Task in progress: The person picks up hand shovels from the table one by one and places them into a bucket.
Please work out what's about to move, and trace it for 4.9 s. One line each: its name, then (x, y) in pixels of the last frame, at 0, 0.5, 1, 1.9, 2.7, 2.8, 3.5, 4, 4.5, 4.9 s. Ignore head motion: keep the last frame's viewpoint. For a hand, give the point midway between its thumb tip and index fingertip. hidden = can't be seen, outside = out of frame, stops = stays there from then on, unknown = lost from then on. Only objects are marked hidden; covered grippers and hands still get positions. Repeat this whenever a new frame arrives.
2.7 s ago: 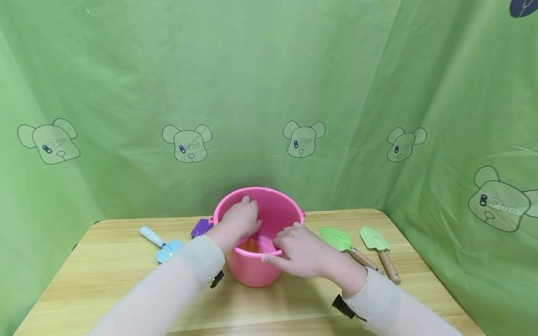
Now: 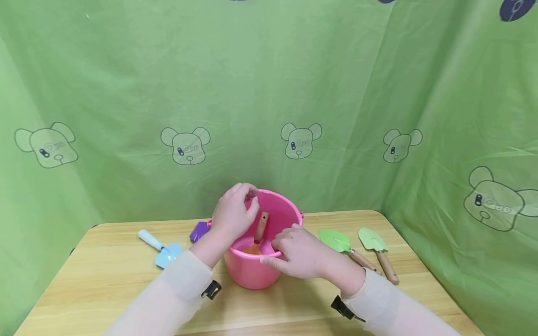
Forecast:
left hand: (270, 195) (251, 193) (229, 192) (185, 205) (173, 223) (173, 225) (172, 239) (166, 246) (162, 246) (158, 249)

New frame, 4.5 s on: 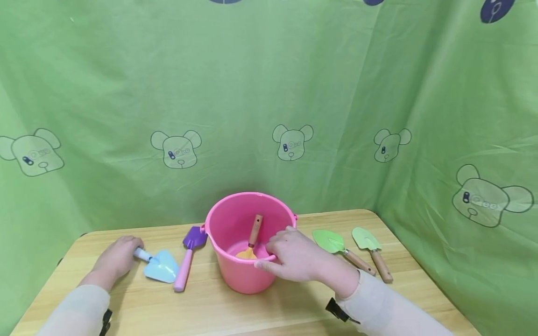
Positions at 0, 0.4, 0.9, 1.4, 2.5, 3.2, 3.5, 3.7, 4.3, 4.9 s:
light blue hand shovel: (152, 260) (150, 263) (148, 264) (147, 265) (159, 256) (162, 255) (164, 255) (169, 255) stops
left hand: (154, 252) (150, 255) (145, 254) (138, 257) (160, 243) (170, 238) (175, 237) (180, 235) (185, 236) (185, 231)

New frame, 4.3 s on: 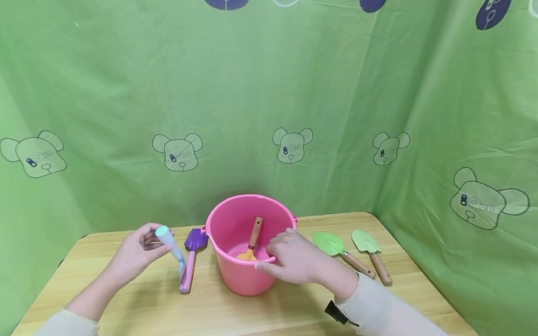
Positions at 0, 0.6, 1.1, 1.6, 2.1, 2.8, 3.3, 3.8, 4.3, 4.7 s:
light blue hand shovel: (177, 253) (175, 250) (179, 240) (183, 229) (188, 213) (208, 201) (221, 209) (229, 225) (235, 236) (238, 241)
left hand: (186, 237) (186, 232) (189, 222) (193, 208) (197, 188) (209, 175) (224, 188) (236, 205) (246, 219) (251, 226)

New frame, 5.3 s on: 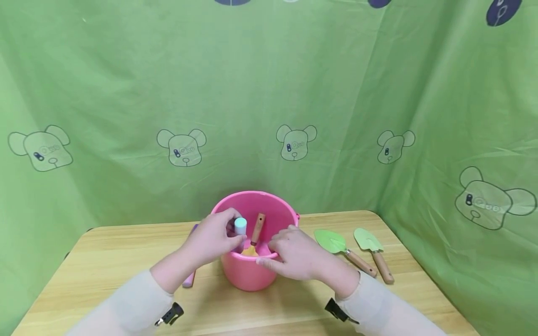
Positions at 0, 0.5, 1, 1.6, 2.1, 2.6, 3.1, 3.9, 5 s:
light blue hand shovel: (240, 239) (248, 236) (245, 238) (259, 227) (268, 228) (273, 233) (272, 232) (262, 243) (262, 243)
left hand: (257, 232) (263, 231) (264, 221) (279, 223) (287, 225) (284, 233) (282, 235) (281, 220) (258, 198)

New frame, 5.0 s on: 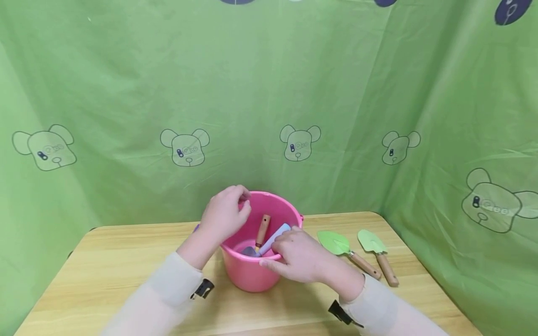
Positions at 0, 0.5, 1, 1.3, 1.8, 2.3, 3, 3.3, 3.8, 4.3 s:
purple hand shovel with pink handle: (197, 229) (197, 229) (197, 229) (197, 229) (197, 229) (197, 229) (197, 229) (197, 229) (200, 252) (201, 254)
left hand: (262, 198) (230, 197) (217, 206) (214, 214) (211, 223) (211, 236) (212, 249) (211, 254) (209, 262) (209, 269)

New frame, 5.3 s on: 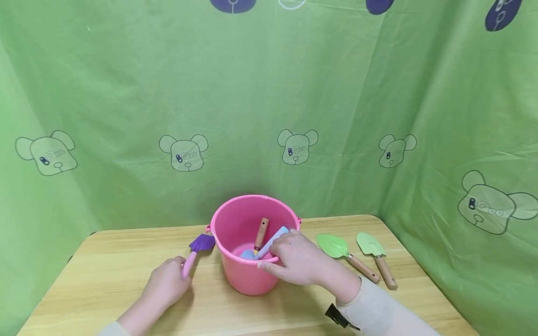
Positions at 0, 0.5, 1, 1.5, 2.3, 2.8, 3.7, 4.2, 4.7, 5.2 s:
purple hand shovel with pink handle: (193, 255) (194, 256) (194, 259) (193, 257) (193, 257) (196, 252) (201, 251) (197, 252) (191, 242) (187, 229)
left hand: (200, 268) (199, 269) (199, 270) (197, 266) (195, 250) (205, 239) (213, 243) (209, 240) (202, 231) (200, 217)

